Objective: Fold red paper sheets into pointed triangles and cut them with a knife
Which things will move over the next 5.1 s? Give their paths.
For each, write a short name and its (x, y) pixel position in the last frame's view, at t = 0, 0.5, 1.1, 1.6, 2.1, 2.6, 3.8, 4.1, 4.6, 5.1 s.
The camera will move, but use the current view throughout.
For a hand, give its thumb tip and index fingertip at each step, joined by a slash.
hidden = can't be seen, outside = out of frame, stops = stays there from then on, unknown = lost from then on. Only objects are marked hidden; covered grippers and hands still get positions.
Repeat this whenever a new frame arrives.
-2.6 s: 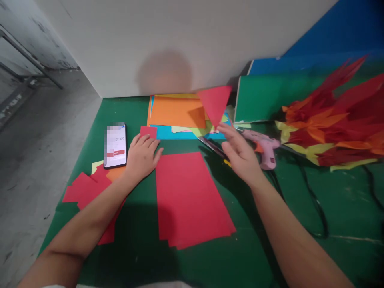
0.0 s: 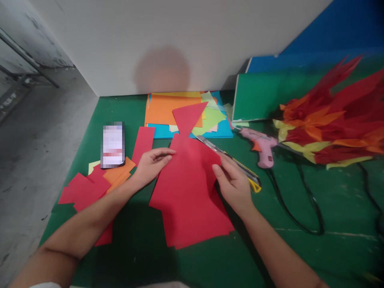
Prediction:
red paper sheet: (185, 178) (185, 179) (188, 179) (191, 183) (193, 186) (193, 194) (193, 196) stops
left hand: (172, 156)/(174, 154) (179, 161)/(175, 162) (183, 167)/(177, 166) (185, 172)/(176, 163) (186, 174)/(181, 166) (187, 179)/(182, 177) (184, 180)/(192, 178) stops
right hand: (214, 165)/(209, 149) (187, 187)/(176, 177) (186, 179)/(185, 180) (190, 167)/(189, 164) (197, 161)/(192, 163) (195, 163)/(194, 163) (199, 159)/(199, 163) (197, 160)/(201, 165) stops

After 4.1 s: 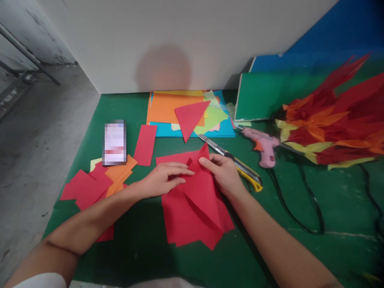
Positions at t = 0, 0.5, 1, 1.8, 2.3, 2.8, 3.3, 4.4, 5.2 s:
red paper sheet: (194, 194) (194, 195) (195, 197) (194, 197) (192, 198) (188, 200) (186, 202) (184, 204) (185, 206)
left hand: (184, 179)/(194, 176) (184, 181)/(195, 175) (184, 180)/(194, 174) (181, 183)/(197, 172) (180, 183)/(199, 172) (186, 175)/(193, 173) (184, 178)/(200, 172) (183, 181)/(200, 174) (182, 182)/(201, 168)

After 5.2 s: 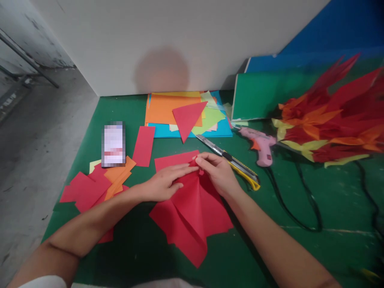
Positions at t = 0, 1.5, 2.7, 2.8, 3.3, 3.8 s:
red paper sheet: (184, 206) (184, 187) stops
left hand: (181, 182)/(199, 168) (175, 164)/(180, 153) (176, 165)/(180, 152) (176, 165)/(181, 152) (175, 170)/(191, 164) (183, 167)/(185, 166)
right hand: (196, 158)/(196, 162) (184, 171)/(174, 163) (202, 191)/(197, 182) (211, 192)/(203, 188) (191, 171)/(191, 161) (194, 172)/(192, 173)

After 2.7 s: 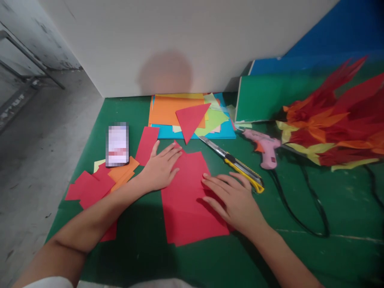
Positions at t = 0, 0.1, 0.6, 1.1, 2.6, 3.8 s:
red paper sheet: (187, 187) (188, 187) (187, 189) (188, 190) (194, 176) (182, 184)
left hand: (178, 165)/(183, 153) (178, 166)/(184, 153) (177, 171)/(194, 165) (186, 168)/(188, 167) (162, 144)/(164, 144) (177, 164)/(198, 154)
right hand: (205, 193)/(200, 183) (213, 194)/(206, 189) (194, 172)/(194, 163) (197, 173)/(195, 174) (219, 174)/(240, 145) (205, 194)/(185, 188)

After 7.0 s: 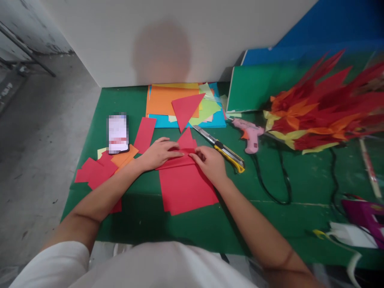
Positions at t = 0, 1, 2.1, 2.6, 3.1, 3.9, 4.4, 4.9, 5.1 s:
left hand: (171, 151)/(183, 155) (180, 155)/(182, 155) (181, 155)/(186, 153) (180, 154)/(188, 153) (180, 155)/(188, 153) (180, 155)/(188, 154) (178, 156)/(189, 154) (176, 151)/(186, 154) (176, 150)/(187, 151)
right hand: (190, 152)/(194, 155) (191, 153)/(194, 158) (206, 168)/(195, 162) (206, 169)/(193, 161) (204, 170)/(190, 164) (181, 173)/(167, 168) (173, 172)/(158, 170) stops

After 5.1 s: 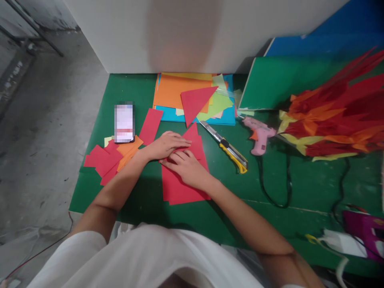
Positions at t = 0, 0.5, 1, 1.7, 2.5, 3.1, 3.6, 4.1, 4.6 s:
left hand: (180, 144)/(191, 146) (178, 145)/(191, 147) (178, 144)/(191, 147) (183, 150)/(191, 148) (183, 150)/(190, 148) (183, 156)/(191, 148) (183, 152)/(191, 150) stops
right hand: (174, 166)/(160, 161) (173, 170)/(165, 160) (176, 172)/(165, 161) (174, 172)/(163, 164) (173, 171)/(161, 164) (177, 172)/(172, 163) (184, 171)/(175, 163) (179, 172)/(174, 162) (204, 168)/(200, 161)

